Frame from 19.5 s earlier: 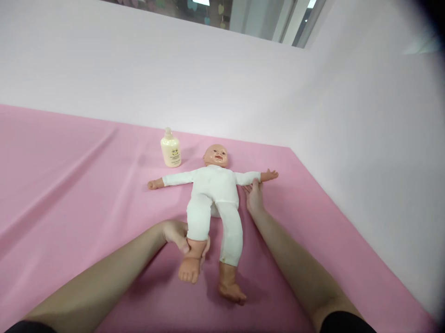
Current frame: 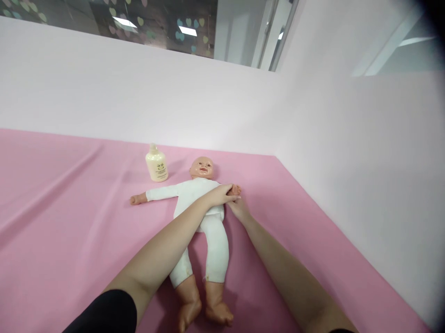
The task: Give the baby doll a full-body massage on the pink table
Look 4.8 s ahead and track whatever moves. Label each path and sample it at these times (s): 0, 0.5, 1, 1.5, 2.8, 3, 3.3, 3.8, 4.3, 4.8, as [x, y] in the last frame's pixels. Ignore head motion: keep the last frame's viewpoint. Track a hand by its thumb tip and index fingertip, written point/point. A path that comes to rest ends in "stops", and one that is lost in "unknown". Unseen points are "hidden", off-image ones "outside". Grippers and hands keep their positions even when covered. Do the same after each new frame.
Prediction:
left hand: [240, 197]/[235, 195] [236, 201]/[234, 195] [232, 200]/[231, 196] [235, 195]/[235, 190] [239, 194]/[239, 190] [237, 197]/[235, 194] [240, 193]/[235, 195] [238, 199]/[235, 195] [240, 194]/[235, 195] [238, 185]/[234, 196]

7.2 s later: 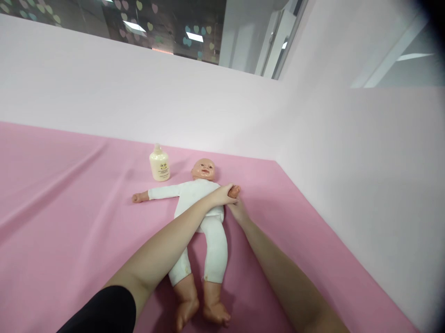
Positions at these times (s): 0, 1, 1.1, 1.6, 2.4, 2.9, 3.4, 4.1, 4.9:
left hand: [238, 202]/[238, 193] [240, 192]/[239, 192] [240, 192]/[240, 190] [239, 189]/[240, 183] [238, 192]/[242, 188] [238, 194]/[244, 191] [239, 196]/[245, 191] [241, 196]/[239, 194] [236, 191]/[227, 195]

